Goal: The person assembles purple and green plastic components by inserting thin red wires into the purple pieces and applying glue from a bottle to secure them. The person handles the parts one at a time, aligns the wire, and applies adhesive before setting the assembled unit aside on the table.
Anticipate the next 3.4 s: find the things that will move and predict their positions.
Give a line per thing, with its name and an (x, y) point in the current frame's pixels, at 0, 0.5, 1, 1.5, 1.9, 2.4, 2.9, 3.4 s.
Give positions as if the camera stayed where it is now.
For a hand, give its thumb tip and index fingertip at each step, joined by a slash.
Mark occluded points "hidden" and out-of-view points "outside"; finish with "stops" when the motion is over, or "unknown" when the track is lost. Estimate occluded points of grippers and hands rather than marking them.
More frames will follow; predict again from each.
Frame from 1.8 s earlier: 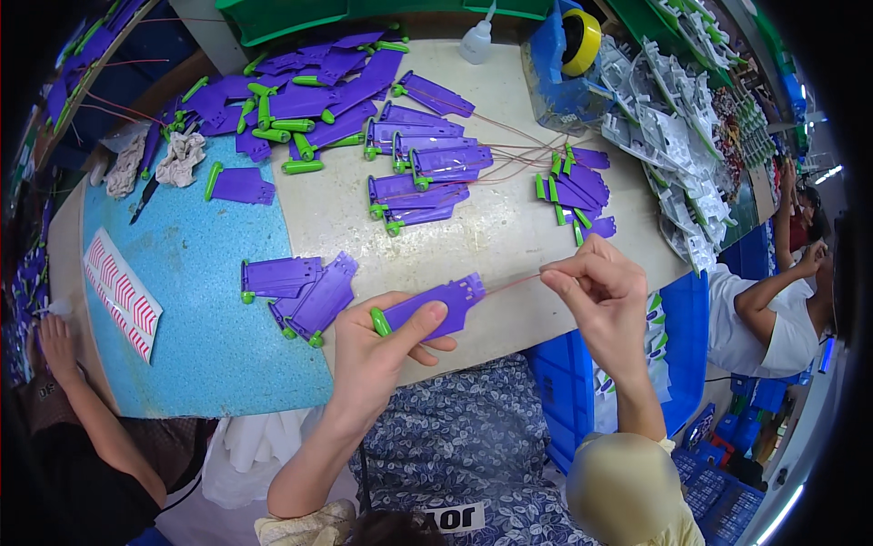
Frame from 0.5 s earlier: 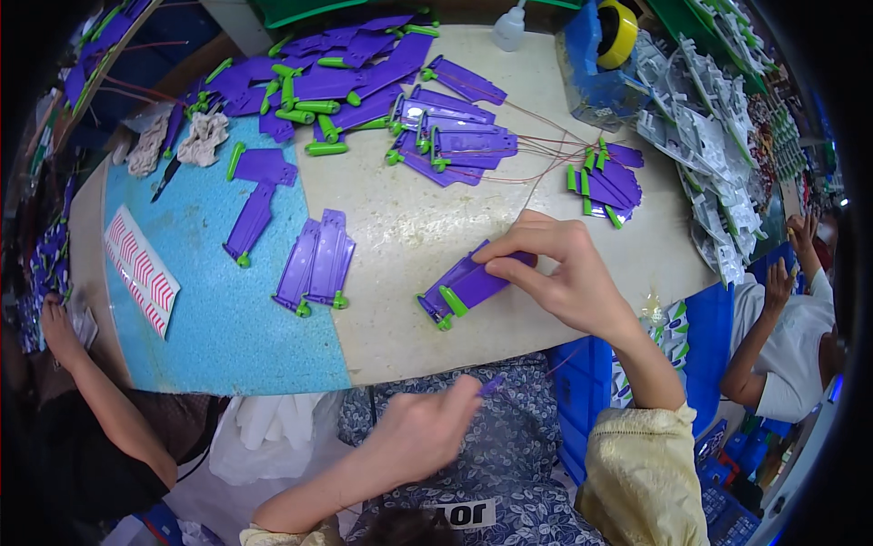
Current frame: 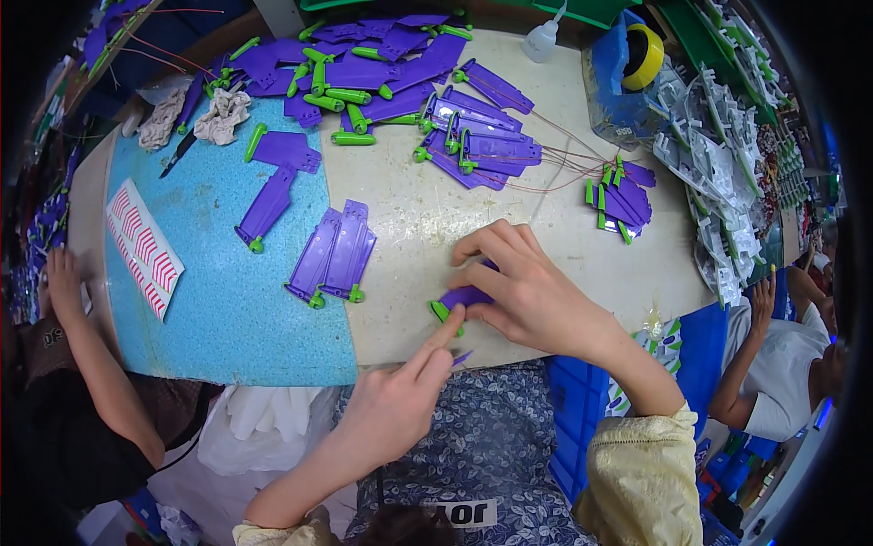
stack of purple and green wings: (458, 360) (452, 342) (455, 328) (488, 324) (475, 332) (272, 370) (223, 312) (382, 401)
crumpled white rag: (222, 117) (222, 117) (222, 117) (222, 117) (222, 117) (222, 117) (229, 368) (240, 141)
purple wing half with red wire: (464, 303) (495, 336) (498, 318) (503, 325) (484, 315) hidden hidden hidden
purple wing cover with green tip: (464, 296) (489, 324) (489, 315) (501, 320) (484, 309) (264, 360) (218, 309) (383, 395)
left hand: (439, 378)/(437, 371) (496, 351)/(486, 310) (488, 324)/(477, 299) (499, 341)/(504, 305) (500, 293)/(506, 309) (248, 341)/(271, 311) (208, 306)/(235, 272) (385, 394)/(405, 370)
right hand: (476, 311)/(464, 282) (502, 336)/(516, 324) (489, 324)/(507, 287) (536, 316)/(547, 290) (570, 301)/(574, 286) (288, 175)/(283, 136) (252, 350)/(227, 350) (384, 120)/(377, 81)

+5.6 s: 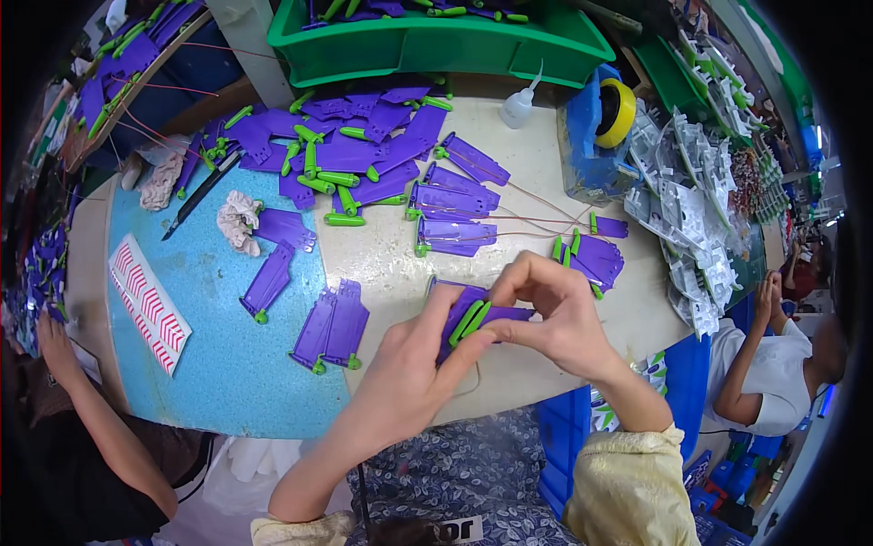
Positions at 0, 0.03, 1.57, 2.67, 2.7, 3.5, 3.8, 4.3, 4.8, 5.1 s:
stack of purple and green wings: (456, 317) (457, 317) (482, 365) (449, 388) (446, 382) (464, 349) (466, 357) (501, 354) (413, 278) (408, 327)
purple wing half with red wire: (496, 321) (498, 320) (498, 357) hidden hidden hidden hidden hidden hidden hidden
purple wing cover with green tip: (488, 314) (490, 313) (502, 351) hidden hidden hidden hidden hidden hidden hidden
purple wing half with red wire: (447, 289) (447, 289) (447, 289) (447, 289) (447, 289) (502, 349) (505, 355) (518, 352) (419, 275) hidden
purple wing cover with green tip: hidden hidden hidden (491, 306) (483, 305) (496, 343) (499, 350) (515, 347) (424, 272) hidden
purple wing half with red wire: (457, 233) (457, 233) (457, 233) (457, 233) (457, 233) (457, 233) (457, 233) (457, 233) (456, 233) (466, 282)
left hand: (479, 332)/(462, 307) (489, 334)/(471, 310) (513, 349)/(514, 347) (437, 400)/(422, 393) (434, 394)/(418, 387) (495, 359)/(487, 327) (492, 364)/(481, 334) (511, 369)/(510, 349) (440, 286)/(432, 287) (420, 335)/(413, 317)
right hand: (485, 327)/(497, 300) (486, 329)/(500, 307) (593, 320)/(597, 316) (499, 306)/(498, 290) (488, 306)/(486, 290) (486, 360)/(510, 332) (492, 362)/(504, 338) (541, 349)/(542, 330) (497, 298)/(509, 262) (565, 286)/(575, 260)

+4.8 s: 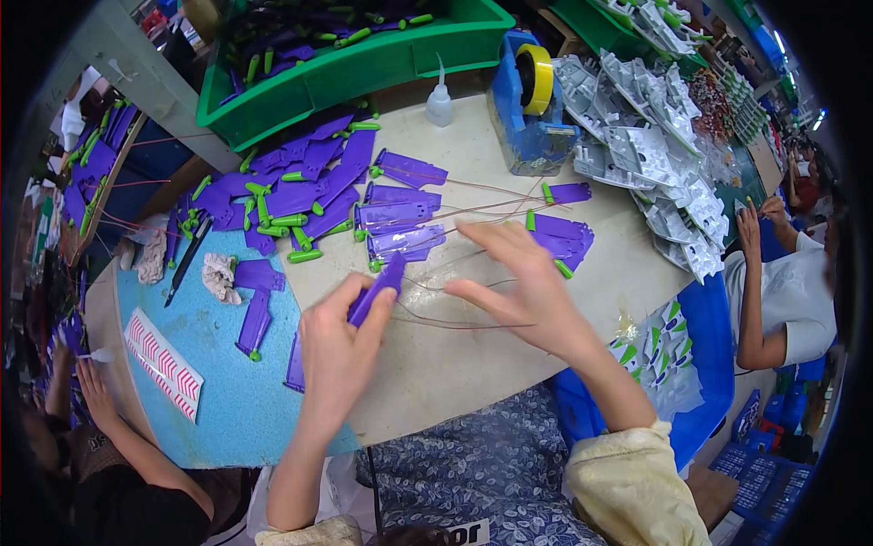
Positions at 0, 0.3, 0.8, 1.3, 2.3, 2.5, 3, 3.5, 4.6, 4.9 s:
stack of purple and green wings: (375, 293) (380, 339) (438, 377) (421, 352) (433, 357) (440, 352) (400, 366) (398, 305) (370, 349) (407, 346)
purple wing half with red wire: (406, 243) (428, 285) (428, 285) (422, 305) (455, 354) (453, 347) (407, 352) hidden hidden hidden
purple wing cover with green tip: hidden (535, 244) (530, 239) (420, 299) (450, 354) (450, 345) (407, 346) hidden hidden hidden
purple wing half with red wire: (393, 216) (393, 216) (393, 216) (393, 216) (393, 216) (393, 216) (393, 216) (401, 276) (418, 332) (432, 336)
purple wing cover with green tip: hidden hidden hidden (517, 236) (517, 236) (517, 236) (519, 236) (521, 237) (405, 327) (420, 334)
purple wing half with green knob: (328, 345) (328, 345) (328, 345) (328, 345) (328, 345) (328, 345) (328, 345) (334, 296) (331, 303) (331, 303)
left hand: (400, 295)/(396, 297) (392, 344)/(383, 328) (434, 392)/(428, 379) (414, 369)/(408, 358) (449, 373)/(439, 343) (459, 361)/(455, 344) (421, 346)/(426, 351) (405, 322)/(393, 309) (385, 355)/(374, 328) (426, 346)/(410, 324)
right hand: (454, 294)/(456, 257) (535, 265)/(536, 236) (549, 260)/(546, 240) (419, 299)/(408, 287) (476, 344)/(478, 327) (488, 328)/(487, 316) (438, 285)/(434, 254) (549, 246)/(533, 224) (407, 341)/(419, 310) (430, 346)/(447, 314)

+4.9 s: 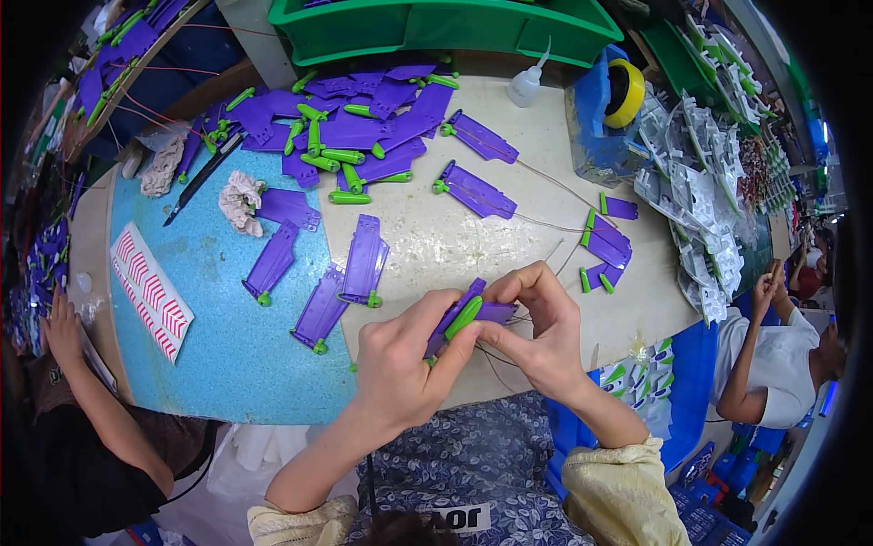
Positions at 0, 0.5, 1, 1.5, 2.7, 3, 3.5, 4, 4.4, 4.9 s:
stack of purple and green wings: (450, 322) (490, 338) (428, 348) (473, 299) (447, 323) (466, 333) (477, 345) (454, 346) (444, 353) (462, 360)
purple wing half with red wire: (480, 317) (507, 335) (446, 337) hidden hidden hidden hidden hidden hidden hidden
purple wing cover with green tip: (476, 313) (507, 332) (447, 331) hidden hidden hidden hidden hidden hidden hidden
purple wing half with red wire: (476, 191) (476, 191) (476, 191) (507, 260) (497, 321) (491, 336) (505, 344) (485, 335) hidden hidden
purple wing cover with green tip: (607, 238) (607, 238) (607, 238) (600, 234) (486, 317) (481, 329) (495, 339) (476, 325) hidden hidden
purple wing half with red wire: (482, 138) (482, 138) (482, 138) (482, 138) (482, 138) (482, 138) (482, 138) (482, 138) (473, 174) (477, 279)
purple wing cover with green tip: (619, 207) (619, 207) (619, 207) (619, 207) (619, 207) (619, 207) (619, 207) (619, 207) (619, 207) (614, 231)
left hand: (472, 326)/(458, 299) (503, 348)/(499, 331) (459, 324)/(461, 334) (468, 313)/(468, 290) (470, 336)/(463, 294) (491, 347)/(481, 306) (492, 355)/(482, 332) (484, 321)/(482, 336) (463, 360)/(448, 349) (471, 366)/(464, 351)
right hand: (470, 326)/(494, 296) (527, 328)/(536, 315) (509, 291)/(516, 266) (607, 248)/(615, 227) (484, 331)/(492, 313) (491, 340)/(508, 327) (513, 338)/(525, 314) (523, 367)/(527, 358) (478, 201)/(490, 159) (599, 240)/(605, 224)

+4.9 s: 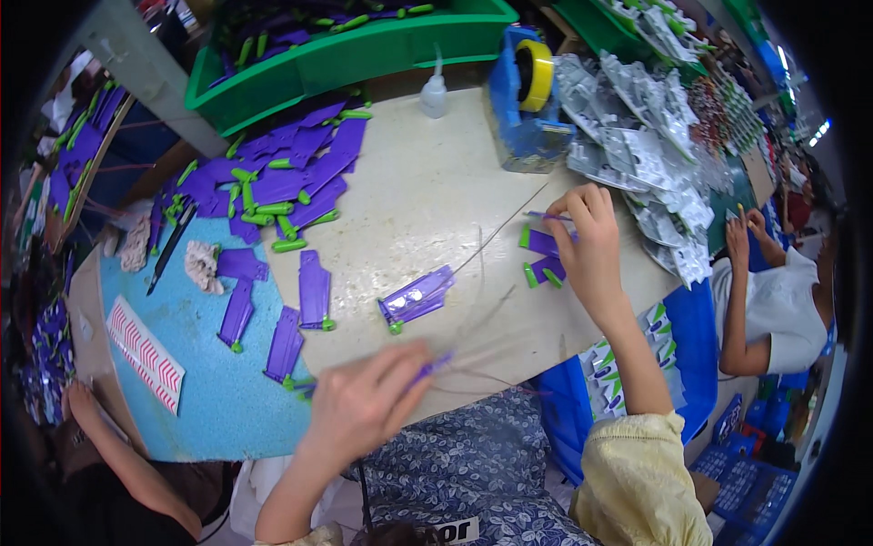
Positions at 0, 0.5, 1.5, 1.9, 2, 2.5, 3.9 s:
stack of purple and green wings: (416, 374) (377, 376) (393, 315) (393, 315) (393, 315) (393, 315) (382, 375)
purple wing half with red wire: (416, 296) (413, 311) (501, 333) (485, 346) (478, 358) (457, 360) hidden
purple wing cover with green tip: (552, 217) (407, 306) (497, 332) (483, 350) (476, 360) (459, 361) hidden
left hand: (426, 379)/(416, 365) (412, 378)/(400, 364) (483, 345)/(479, 319) (469, 356)/(465, 337) (482, 358)/(479, 342) (468, 349)/(473, 351) (388, 390)/(362, 360)
right hand: (543, 229)/(544, 211) (413, 308)/(404, 291) (489, 339)/(505, 315) (507, 343)/(511, 325) (508, 347)/(512, 327) (522, 379)/(526, 371) (420, 369)/(369, 352)

